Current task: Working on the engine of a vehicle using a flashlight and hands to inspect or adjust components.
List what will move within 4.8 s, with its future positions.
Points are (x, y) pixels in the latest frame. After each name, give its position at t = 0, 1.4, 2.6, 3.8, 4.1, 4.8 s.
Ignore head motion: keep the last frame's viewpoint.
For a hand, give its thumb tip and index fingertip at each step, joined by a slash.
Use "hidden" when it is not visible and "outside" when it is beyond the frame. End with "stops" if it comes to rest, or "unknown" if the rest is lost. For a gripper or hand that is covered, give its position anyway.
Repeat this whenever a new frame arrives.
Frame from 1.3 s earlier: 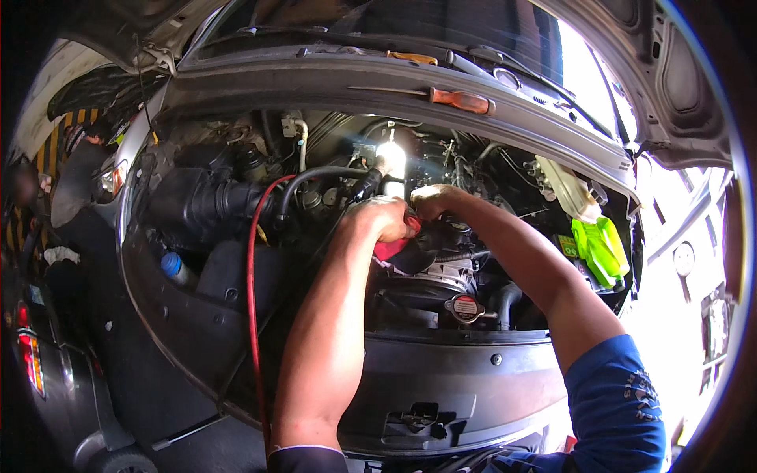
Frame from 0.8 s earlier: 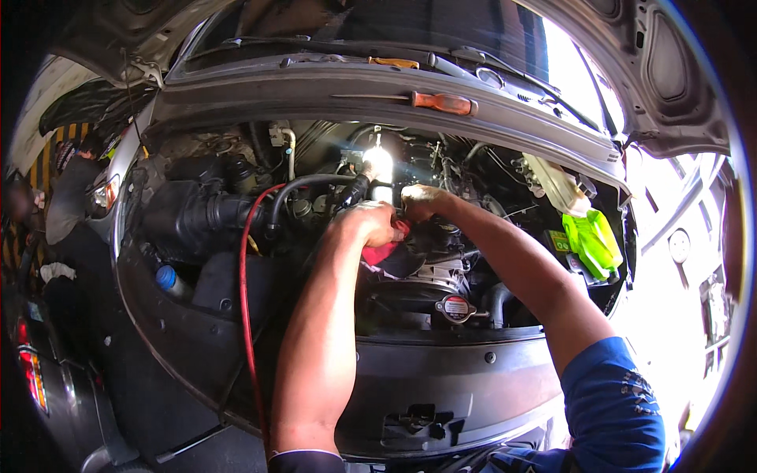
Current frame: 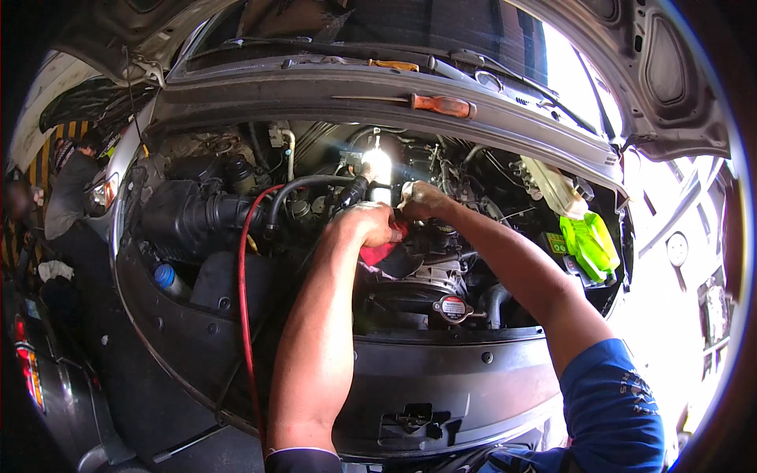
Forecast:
right hand: (405, 211)/(410, 210) (411, 220)/(413, 218) (413, 224)/(417, 219) (417, 221)/(421, 218) (413, 221)/(416, 215) (413, 215)/(416, 215)

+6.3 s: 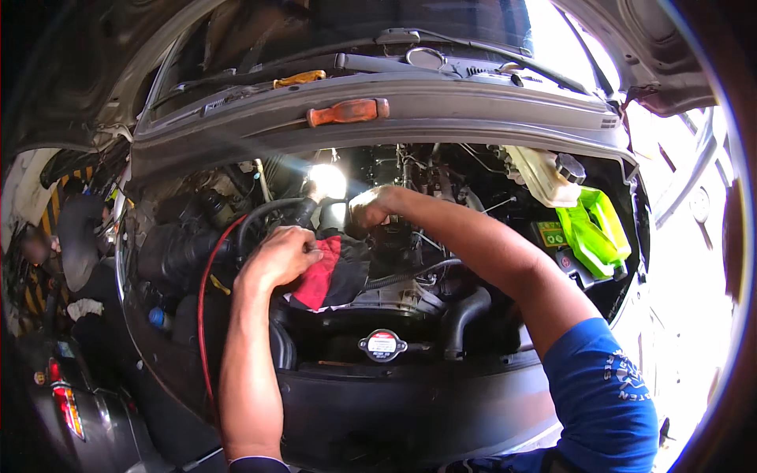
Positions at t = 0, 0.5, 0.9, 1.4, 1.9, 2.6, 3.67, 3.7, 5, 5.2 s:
thin bent metal wire: hidden hidden hidden hidden (361, 216) (349, 264) hidden hidden hidden hidden
left hand: (325, 255)/(312, 251) (323, 256)/(301, 258) (313, 252)/(298, 247) (361, 202)/(360, 201) (328, 194)/(337, 197) (311, 232)/(308, 232) (331, 237)/(344, 229) (329, 240)/(345, 229) (341, 244)/(343, 232) (339, 243)/(343, 230)
right hand: (361, 229)/(357, 224) (350, 210)/(353, 205) (347, 200)/(348, 202) (357, 200)/(364, 192) (398, 227)/(391, 232) (534, 288)/(523, 271) (536, 298)/(524, 283) (536, 298)/(524, 282) (536, 305)/(524, 291) (536, 305)/(525, 292)

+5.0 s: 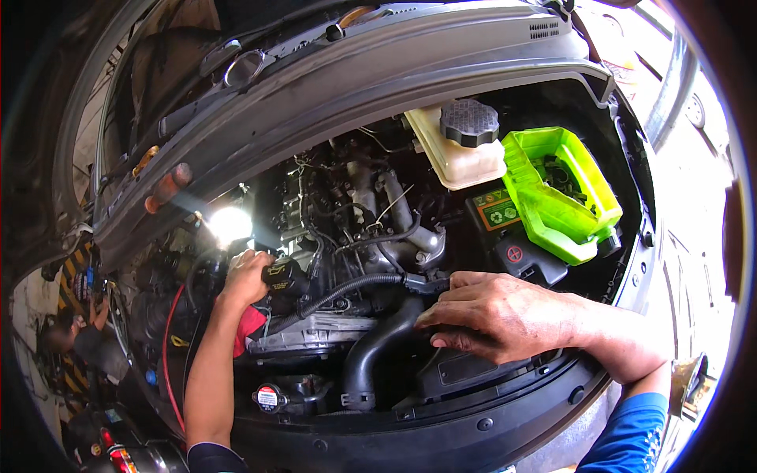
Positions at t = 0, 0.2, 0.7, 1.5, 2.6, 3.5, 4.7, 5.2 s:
right hand: (443, 345)/(428, 326) (443, 345)/(430, 325) (445, 351)/(430, 327) (447, 355)/(430, 329) (450, 358)/(437, 334) (452, 361)/(439, 337) stops

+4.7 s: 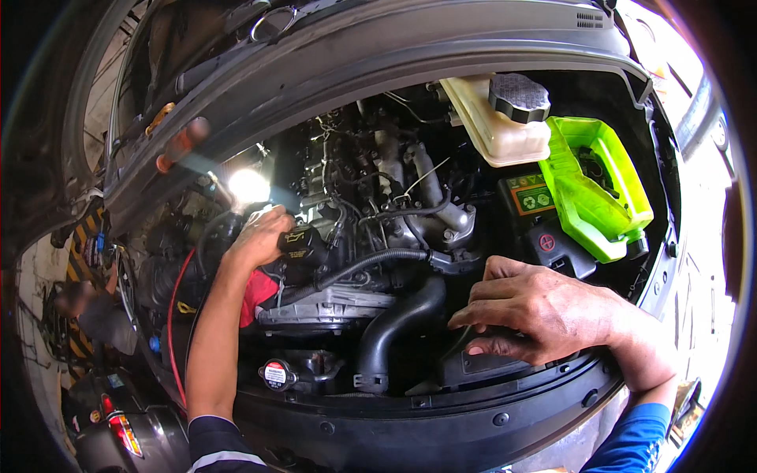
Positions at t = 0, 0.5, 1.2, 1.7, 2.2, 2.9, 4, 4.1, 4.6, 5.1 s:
thin bent metal wire: hidden hidden hidden hidden (263, 211) (259, 222) (317, 230) (314, 229) (299, 213) (270, 204)
left hand: (287, 244)/(289, 226) (279, 245)/(292, 222) (284, 241)/(288, 224) (287, 241)/(291, 225) (288, 236)/(290, 225) (226, 222)/(223, 217) (266, 225)/(266, 201) (270, 228)/(264, 200) (255, 221)/(250, 202) (263, 222)/(262, 216)
right hand: (477, 351)/(466, 326) (477, 353)/(467, 328) (478, 353)/(467, 326) (479, 353)/(468, 326) (479, 354)/(468, 327) (423, 293)/(418, 277) (345, 236)/(357, 258) (341, 236)/(352, 258) (330, 213)/(337, 203) (281, 196)/(284, 190)

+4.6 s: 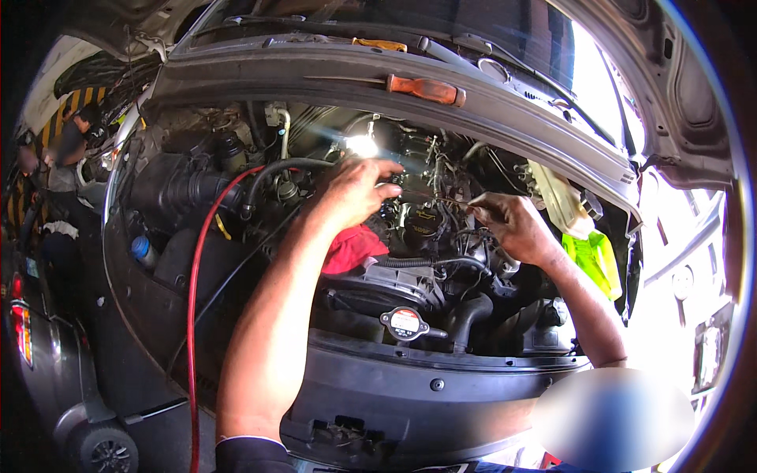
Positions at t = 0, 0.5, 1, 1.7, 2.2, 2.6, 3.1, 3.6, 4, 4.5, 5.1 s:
thin bent metal wire: (442, 200) (432, 180) (445, 234) hidden hidden hidden hidden hidden hidden hidden hidden
left hand: (393, 184)/(390, 167) (411, 189)/(404, 184) (360, 231)/(359, 220) (365, 221)/(357, 208) (376, 228)/(366, 207) (381, 226)/(367, 201) stops
right hand: (479, 212)/(475, 208) (460, 181)/(455, 178) (426, 189)/(424, 178) (398, 206)/(398, 201) (405, 215)/(401, 208) (403, 219)/(390, 213) (404, 216)/(396, 212) (401, 213)/(397, 209) stops

